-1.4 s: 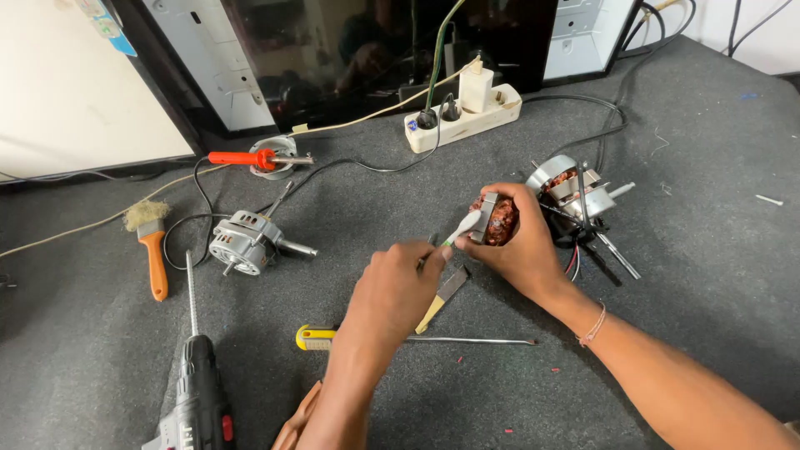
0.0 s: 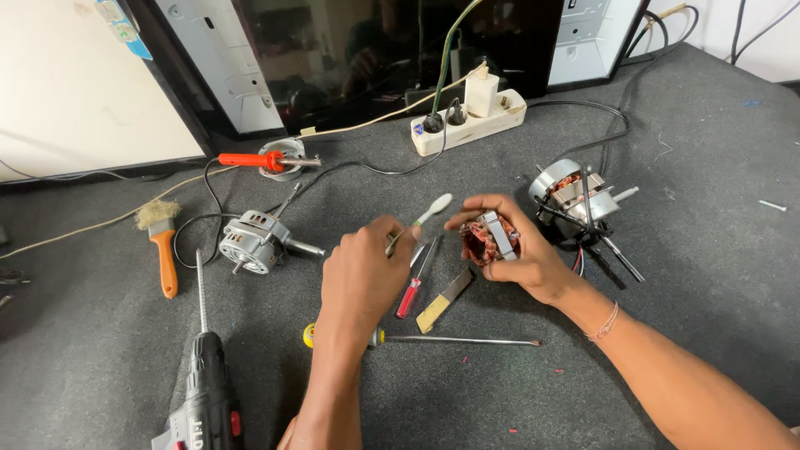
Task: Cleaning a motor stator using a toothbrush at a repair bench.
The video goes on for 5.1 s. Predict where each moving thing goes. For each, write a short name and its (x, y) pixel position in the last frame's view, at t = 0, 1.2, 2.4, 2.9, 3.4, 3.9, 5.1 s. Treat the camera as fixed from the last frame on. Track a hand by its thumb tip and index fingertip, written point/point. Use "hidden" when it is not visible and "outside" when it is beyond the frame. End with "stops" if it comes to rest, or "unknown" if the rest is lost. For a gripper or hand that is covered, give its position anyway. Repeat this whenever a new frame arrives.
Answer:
green and white toothbrush: (414, 226) (436, 224) (430, 227) (440, 231) (443, 247) (450, 254) (447, 248)
motor stator with copper windings: (490, 239) (498, 211) (492, 215) (488, 218) (477, 229) (475, 231) (483, 228)
left hand: (415, 236)/(402, 255) (434, 235)/(427, 250) (433, 237)/(420, 255) (438, 242)/(424, 257) (446, 254)/(429, 270) (447, 264)/(435, 293) (447, 257)/(433, 281)
right hand: (483, 276)/(467, 206) (519, 199)/(483, 181) (522, 183)/(489, 188) (515, 187)/(485, 190) (499, 202)/(465, 191) (495, 209)/(463, 189) (502, 211)/(466, 190)

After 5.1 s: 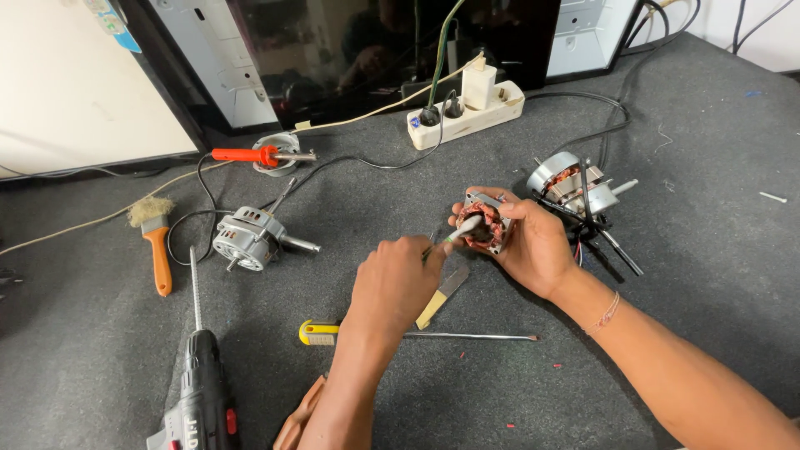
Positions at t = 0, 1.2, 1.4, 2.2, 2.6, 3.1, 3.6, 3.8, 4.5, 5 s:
left hand: (445, 251)/(431, 276) (453, 257)/(454, 287) (443, 253)/(433, 281) (452, 259)/(445, 273) (452, 266)/(446, 277) (440, 261)/(429, 271) (440, 263)/(431, 271) (446, 267)/(437, 275) (447, 266)/(444, 297) (440, 258)/(438, 288)

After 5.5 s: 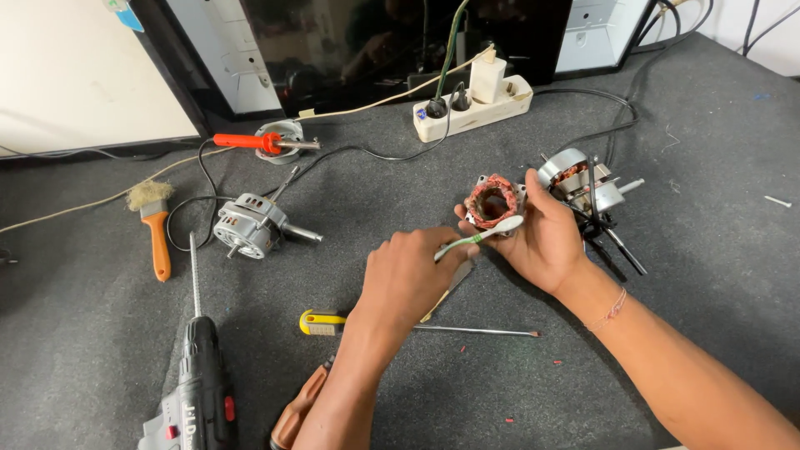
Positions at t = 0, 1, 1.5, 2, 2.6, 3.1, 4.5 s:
green and white toothbrush: (476, 238) (459, 246) (431, 229) (453, 235) (448, 232) (448, 222) (455, 235)
motor stator with copper windings: (495, 205) (513, 208) (507, 209) (496, 217) (485, 219) (501, 212) (494, 218)
left hand: (467, 252)/(462, 254) (450, 256)/(445, 257) (424, 246)/(416, 246) (444, 248)/(429, 257) (450, 241)/(434, 260) (435, 240)/(439, 271) (455, 251)/(435, 272)
right hand: (530, 168)/(489, 181) (541, 165)/(482, 185) (534, 166)/(484, 193) (525, 169)/(480, 187) (505, 186)/(474, 184) (530, 172)/(490, 185) (511, 178)/(468, 192)

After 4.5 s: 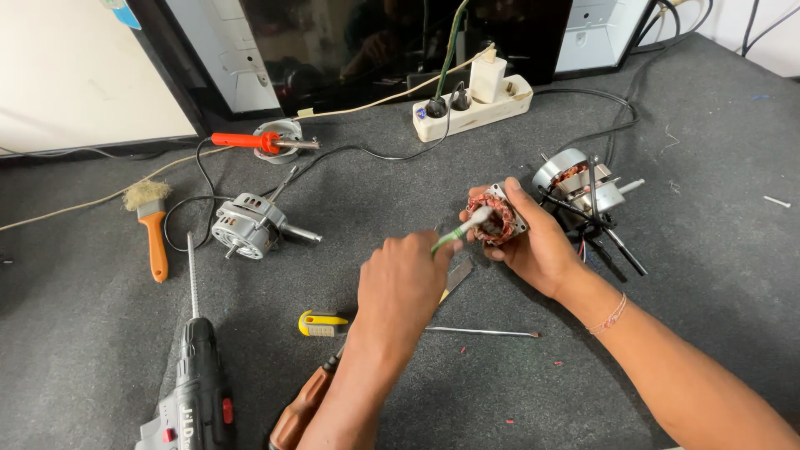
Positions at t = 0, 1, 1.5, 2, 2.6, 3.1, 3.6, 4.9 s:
green and white toothbrush: (456, 234) (466, 222) (434, 216) (447, 229) (432, 231) (467, 229) (447, 223) (444, 239)
motor stator with copper windings: (495, 216) (503, 222) (500, 222) (502, 235) (509, 236) (503, 246) stops
left hand: (456, 249)/(436, 271) (460, 239)/(454, 254) (436, 232)/(423, 254) (431, 242)/(429, 237) (418, 246)/(420, 243) (457, 242)/(455, 237) (433, 238)/(436, 237) (431, 252)/(435, 252)
right hand: (512, 176)/(469, 190) (520, 178)/(476, 187) (515, 180)/(475, 187) (518, 180)/(469, 205) (527, 175)/(471, 213) (518, 182)/(466, 223) stops

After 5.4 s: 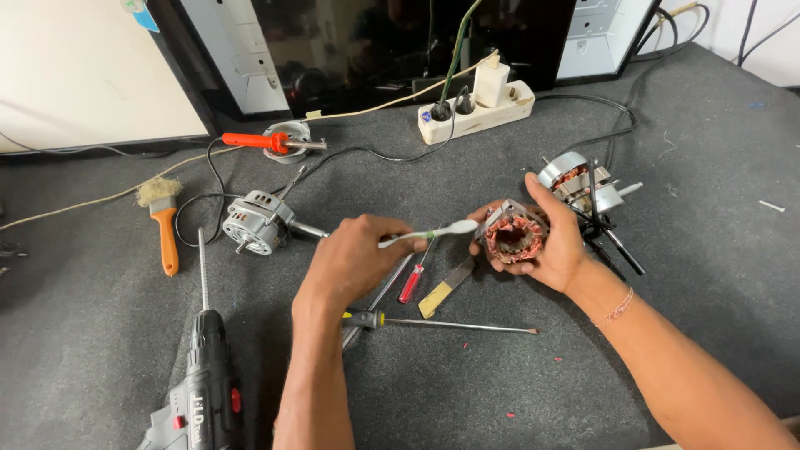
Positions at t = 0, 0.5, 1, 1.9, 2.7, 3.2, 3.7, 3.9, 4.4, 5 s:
green and white toothbrush: (429, 234) (463, 220) (469, 215) (484, 219) (506, 219) (517, 228) (530, 213) (538, 260) (564, 278) (523, 245)
motor stator with copper windings: (512, 235) (518, 223) (521, 211) (539, 205) (549, 199) (554, 195) (559, 191) (566, 187) (562, 179) (551, 199)
left hand: (414, 249)/(416, 247) (452, 232)/(454, 244) (467, 229)/(458, 250) (487, 232)/(472, 252) (507, 241)/(491, 258) (528, 250)/(515, 269) (543, 235)/(526, 253) (553, 284)/(535, 292) (572, 299)/(554, 318) (518, 257)/(496, 253)
right hand: (535, 168)/(475, 215) (545, 160)/(480, 202) (543, 162)/(505, 188) (560, 178)/(520, 171) (558, 180)/(530, 168) (566, 176)/(537, 164) (569, 173)/(543, 159) (577, 167)/(550, 155) (574, 161)/(548, 151) (564, 165)/(517, 180)

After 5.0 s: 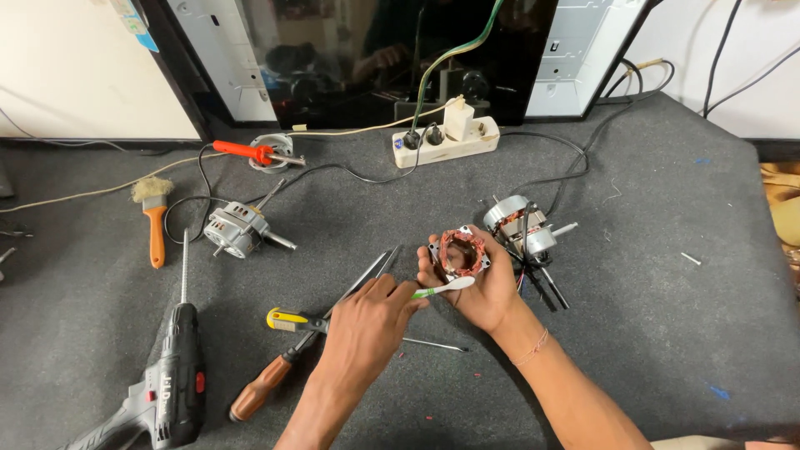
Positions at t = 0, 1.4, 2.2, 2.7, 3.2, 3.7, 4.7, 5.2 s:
green and white toothbrush: (428, 291) (428, 307) (448, 282) (429, 307) (424, 307) (410, 291) (411, 279) (381, 296)
left hand: (422, 300)/(408, 295) (419, 322)/(418, 304) (442, 302)/(437, 289) (425, 328)/(425, 321) (418, 327)/(414, 325) (411, 312)/(409, 298) (408, 297)/(407, 290) (378, 319)/(379, 318)
right hand: (474, 229)/(436, 237) (479, 226)/(444, 227) (468, 230)/(438, 236) (474, 230)/(452, 227) (458, 240)/(454, 229) (468, 235)/(456, 236) (454, 233)/(438, 236) (479, 213)/(452, 217)

